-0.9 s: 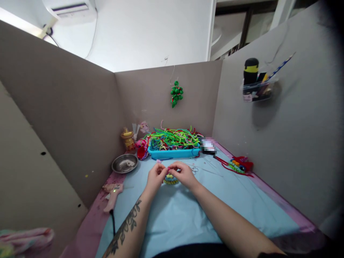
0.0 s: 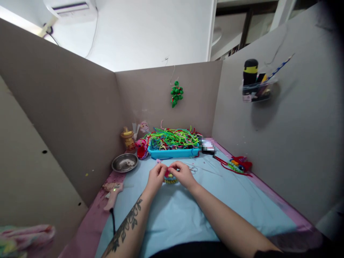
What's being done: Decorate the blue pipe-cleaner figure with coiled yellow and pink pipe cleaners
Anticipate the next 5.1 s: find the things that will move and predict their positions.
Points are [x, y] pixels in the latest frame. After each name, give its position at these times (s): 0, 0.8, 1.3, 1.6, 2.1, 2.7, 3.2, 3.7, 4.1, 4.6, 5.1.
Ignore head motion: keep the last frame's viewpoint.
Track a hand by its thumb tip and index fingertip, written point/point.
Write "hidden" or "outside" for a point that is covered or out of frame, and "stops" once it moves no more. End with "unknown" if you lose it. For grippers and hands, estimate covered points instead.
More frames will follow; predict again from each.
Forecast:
coiled pink pipe-cleaner piece: hidden [174, 162] [176, 163] [175, 166] [174, 169] [173, 170] [173, 170] [174, 169] [174, 169] [175, 168] hidden
coiled pink pipe-cleaner piece: [167, 173] [169, 166] [158, 180] [158, 180] [158, 180] [158, 180] [158, 180] [158, 180] [158, 179] [158, 178] [156, 165]
left hand: [166, 166]/[167, 170] [168, 169]/[167, 176] [161, 165]/[162, 166] [164, 169]/[163, 165] [174, 182]/[170, 165] [174, 181]/[170, 166] [174, 181]/[169, 164] [152, 168]/[154, 167] [159, 177]/[159, 174] [159, 182]/[159, 176] [158, 166]/[156, 163]
right hand: [169, 168]/[169, 170] [173, 163]/[171, 162] [179, 160]/[177, 163] [177, 163]/[174, 165] [175, 166]/[173, 168] [174, 168]/[173, 169] [174, 167]/[173, 168] [179, 166]/[174, 161] [179, 169]/[175, 163] [178, 170]/[174, 163] [170, 185]/[166, 162]

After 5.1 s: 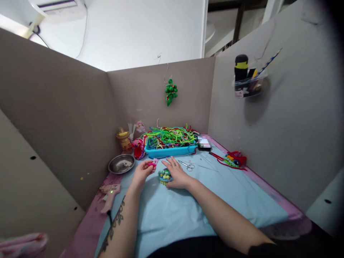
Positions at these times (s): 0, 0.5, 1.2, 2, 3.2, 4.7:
coiled pink pipe-cleaner piece: [153, 165] [163, 171] [165, 168] [165, 168] [166, 170] [161, 167]
left hand: [154, 165]/[153, 162] [163, 169]/[161, 166] [166, 171]/[165, 173] [166, 170]/[165, 175] [164, 170]/[165, 167] [159, 165]/[161, 161]
right hand: [168, 184]/[163, 161] [168, 166]/[164, 164] [166, 167]/[167, 168] [168, 165]/[167, 168] [165, 172]/[166, 166] [167, 175]/[165, 167]

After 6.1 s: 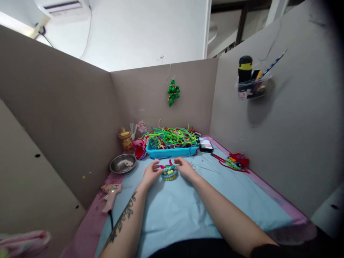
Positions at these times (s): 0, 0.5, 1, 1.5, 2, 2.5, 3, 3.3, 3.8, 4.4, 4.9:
coiled pink pipe-cleaner piece: [170, 163] [172, 165] [172, 165] [173, 167] [175, 168] [175, 169] [176, 170] [176, 169] [175, 170] [171, 167] [171, 167]
left hand: [163, 170]/[160, 162] [162, 170]/[160, 162] [162, 170]/[164, 166] [162, 170]/[164, 166] [172, 173]/[174, 171] [172, 173]/[173, 171] [173, 174]/[175, 173] [172, 173]/[173, 173] [172, 173]/[173, 173] [152, 164]/[154, 161] [157, 170]/[157, 170]
right hand: [178, 166]/[174, 161] [175, 164]/[173, 163] [174, 166]/[170, 162] [176, 165]/[172, 165] [177, 166]/[174, 167] [177, 168]/[175, 169] [175, 168]/[173, 170] [175, 168]/[173, 170] [176, 170]/[173, 172] [174, 169]/[172, 162] [178, 168]/[173, 161]

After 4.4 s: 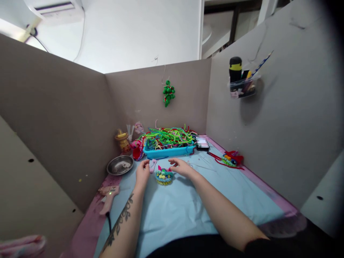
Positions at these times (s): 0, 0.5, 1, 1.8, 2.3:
left hand: [149, 165]/[151, 162] [154, 171]/[155, 171] [159, 171]/[159, 172] [158, 174]/[157, 170] [155, 171]/[155, 169]
right hand: [171, 169]/[168, 162] [175, 167]/[170, 161] [163, 180]/[159, 173] [175, 167]/[171, 160] [172, 167]/[169, 163]

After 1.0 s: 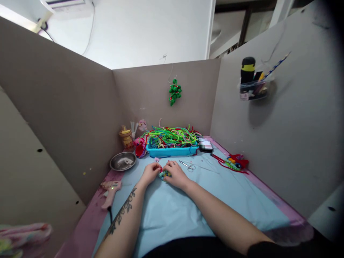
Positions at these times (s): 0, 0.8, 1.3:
right hand: [165, 179]/[162, 171] [178, 166]/[174, 159] [175, 167]/[172, 162]

